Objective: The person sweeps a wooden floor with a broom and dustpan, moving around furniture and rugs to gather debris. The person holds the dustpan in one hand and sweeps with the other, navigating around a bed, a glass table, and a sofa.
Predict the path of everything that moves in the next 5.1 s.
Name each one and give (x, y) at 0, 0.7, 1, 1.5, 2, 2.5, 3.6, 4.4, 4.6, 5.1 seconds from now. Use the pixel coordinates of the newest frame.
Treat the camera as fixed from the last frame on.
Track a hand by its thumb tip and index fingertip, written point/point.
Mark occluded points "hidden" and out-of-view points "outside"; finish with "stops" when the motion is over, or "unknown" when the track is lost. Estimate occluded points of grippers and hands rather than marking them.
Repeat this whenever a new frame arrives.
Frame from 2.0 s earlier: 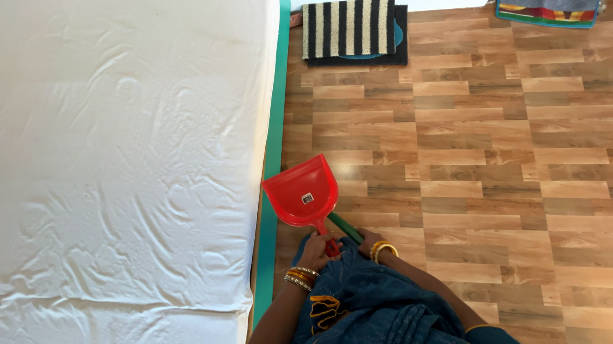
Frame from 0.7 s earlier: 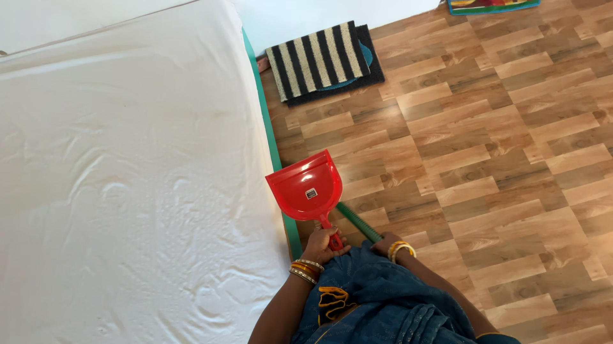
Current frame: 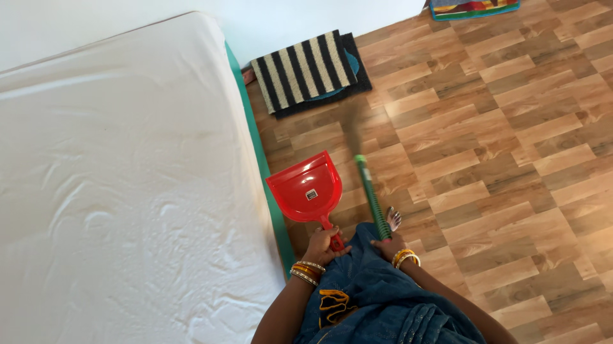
red plastic dustpan: (306, 190) (335, 164) (347, 153) (360, 139) (362, 129) (363, 103) (372, 74) (408, 44) (413, 41) (418, 36)
grass broom with green handle: (360, 161) (372, 150) (429, 132) (382, 172) (442, 126) (396, 121) (407, 62) (490, 40) (462, 26) (448, 49)
left hand: (336, 227)/(335, 227) (364, 199)/(363, 200) (373, 191)/(371, 192) (385, 178)/(381, 178) (386, 166)/(382, 167) (380, 142)/(377, 142) (383, 109)/(379, 111) (427, 76)/(422, 80) (433, 73)/(428, 77) (439, 66)/(435, 72)
right hand: (370, 241)/(383, 237) (403, 207)/(407, 211) (419, 188)/(424, 201) (416, 207)/(417, 204) (440, 180)/(443, 191) (398, 156)/(404, 160) (401, 123)/(407, 129) (467, 80)/(468, 90) (458, 88)/(464, 97) (461, 75)/(468, 84)

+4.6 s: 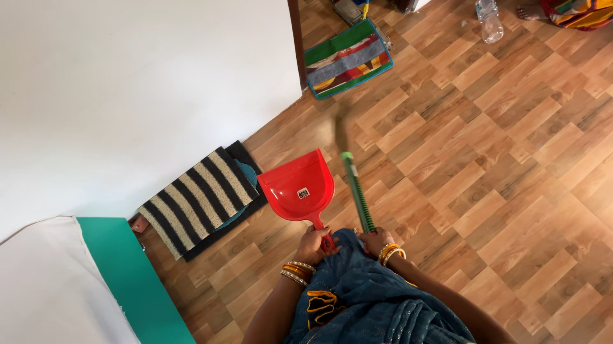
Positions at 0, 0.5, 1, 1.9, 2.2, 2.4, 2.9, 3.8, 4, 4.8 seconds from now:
red plastic dustpan: (299, 188) (302, 182) (312, 174) (313, 143) (314, 140) (323, 142) (343, 142) (372, 146) (374, 150) (381, 152)
grass broom with green handle: (348, 159) (341, 180) (401, 138) (379, 151) (421, 173) (417, 157) (356, 180) (393, 181) (364, 190) (471, 200)
left hand: (328, 228)/(325, 225) (333, 218)/(331, 218) (340, 211)/(337, 210) (328, 186)/(326, 185) (323, 185)/(321, 183) (328, 186)/(326, 184) (339, 187)/(337, 186) (358, 193)/(358, 190) (359, 195)/(358, 192) (363, 196)/(362, 194)
right hand: (359, 234)/(368, 239) (360, 210)/(370, 219) (391, 194)/(392, 197) (375, 213)/(378, 218) (385, 205)/(382, 218) (365, 213)/(369, 221) (352, 228)/(365, 214) (366, 225)/(385, 216) (356, 220)/(370, 210) (391, 247)/(414, 249)

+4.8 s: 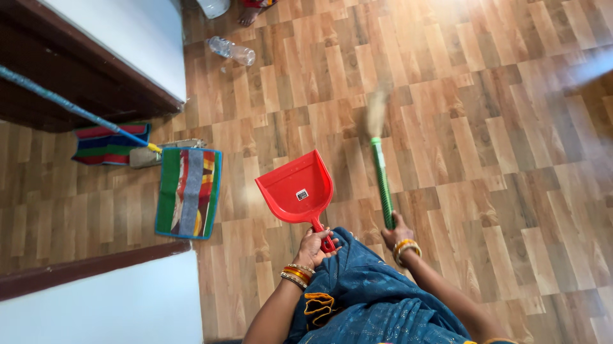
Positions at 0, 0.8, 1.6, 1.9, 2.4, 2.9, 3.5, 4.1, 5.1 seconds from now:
red plastic dustpan: (298, 190) (308, 185) (330, 181) (351, 183) (374, 177) (380, 167) (380, 161) (390, 156) (409, 155)
grass broom with green handle: (376, 143) (375, 176) (309, 221) (364, 216) (459, 165) (348, 196) (449, 155) (366, 194) (402, 199)
left hand: (327, 228)/(325, 227) (333, 227)/(330, 224) (351, 227)/(348, 223) (370, 232)/(366, 226) (390, 225)/(386, 221) (397, 215)/(391, 210) (392, 208)/(389, 204) (398, 206)/(393, 201) (406, 206)/(405, 200)
right hand: (383, 228)/(394, 209) (396, 251)/(405, 234) (367, 265)/(357, 254) (395, 265)/(396, 247) (428, 234)/(448, 227) (399, 246)/(392, 237) (439, 220)/(450, 208) (407, 247)/(405, 233) (403, 246)/(412, 228)

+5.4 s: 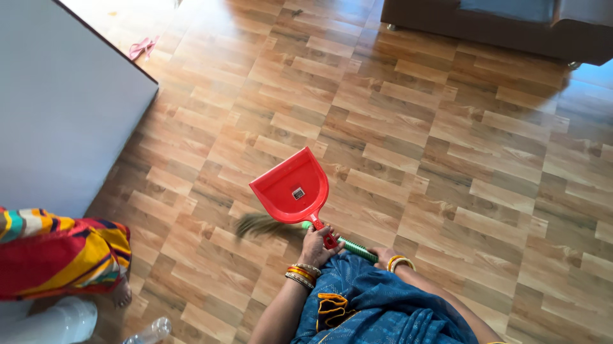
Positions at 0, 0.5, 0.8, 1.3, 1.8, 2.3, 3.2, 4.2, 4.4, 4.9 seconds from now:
red plastic dustpan: (293, 189) (294, 192) (299, 196) (305, 203) (298, 222) (292, 239) (306, 245) (349, 289) (351, 307) outside
grass broom with green handle: (306, 226) (334, 162) (332, 223) (322, 241) (361, 253) outside (361, 308) (315, 296) outside outside
left hand: (327, 228)/(324, 224) (323, 236)/(320, 232) (321, 245)/(319, 240) (318, 260)/(318, 252) (285, 280)/(288, 270) (263, 289)/(269, 281) (270, 288)/(276, 281) (294, 303)/(299, 301) (292, 308)/(299, 306) (280, 330)/(286, 328)
right hand: (371, 263)/(362, 245) (361, 252)/(371, 239) (346, 276)/(357, 271) (332, 300)/(340, 302) (290, 325)/(295, 330) (272, 330)/(269, 330) outside (262, 320)/(277, 328) (252, 333)/outside (221, 337)/outside

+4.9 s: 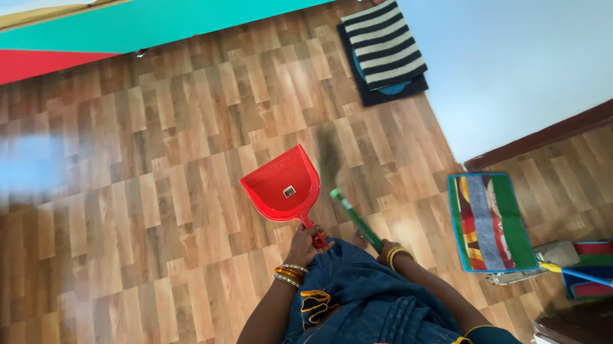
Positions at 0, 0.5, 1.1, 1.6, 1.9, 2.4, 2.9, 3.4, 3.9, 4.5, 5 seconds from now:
red plastic dustpan: (284, 187) (315, 177) (329, 173) (365, 157) (378, 155) (404, 163) (431, 184) (458, 190) (449, 180) (436, 151) (428, 139)
grass broom with green handle: (337, 195) (349, 201) (421, 178) (374, 197) (429, 167) (371, 197) (428, 225) (425, 225) (446, 223) (414, 191) (438, 175)
left hand: (316, 227)/(315, 224) (342, 221)/(340, 218) (348, 222)/(345, 216) (371, 210)/(368, 203) (378, 205)/(377, 201) (392, 212)/(392, 206) (424, 235)/(424, 231) (451, 243)/(448, 238) (448, 238)/(444, 229) (444, 204)/(441, 201) (440, 189)/(437, 188)
right hand: (376, 258)/(381, 246) (400, 267)/(398, 246) (426, 241)/(436, 237) (414, 282)/(418, 256) (419, 273)/(437, 258) (400, 271)/(398, 263) (450, 313)/(458, 287) (461, 314)/(462, 300) (463, 285)/(469, 264) (471, 273)/(469, 250) (461, 233)/(461, 224)

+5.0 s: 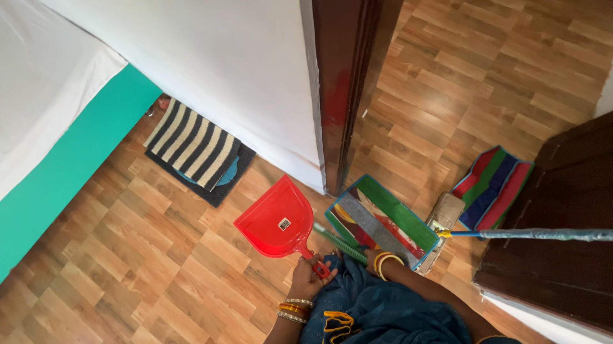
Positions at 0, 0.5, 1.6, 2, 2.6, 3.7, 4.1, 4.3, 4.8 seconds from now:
red plastic dustpan: (279, 221) (293, 219) (305, 212) (288, 223) (277, 227) (285, 226) (285, 231) (277, 241) (272, 262)
grass broom with green handle: (319, 228) (329, 225) (338, 215) (333, 221) (317, 222) (353, 239) (351, 245) (350, 248) (307, 247)
left hand: (317, 256)/(317, 255) (337, 245)/(334, 244) (354, 225)/(347, 225) (335, 221)/(326, 221) (318, 232)/(315, 231) (330, 228)/(321, 229) (326, 230)/(320, 230) (318, 235)/(313, 235) (311, 248)/(307, 247)
right hand: (368, 268)/(365, 255) (390, 252)/(371, 233) (393, 246)/(377, 228) (402, 223)/(379, 213) (401, 237)/(382, 229) (406, 243)/(386, 238) (383, 248)/(368, 250) (386, 245)/(368, 241) (389, 247)/(368, 240)

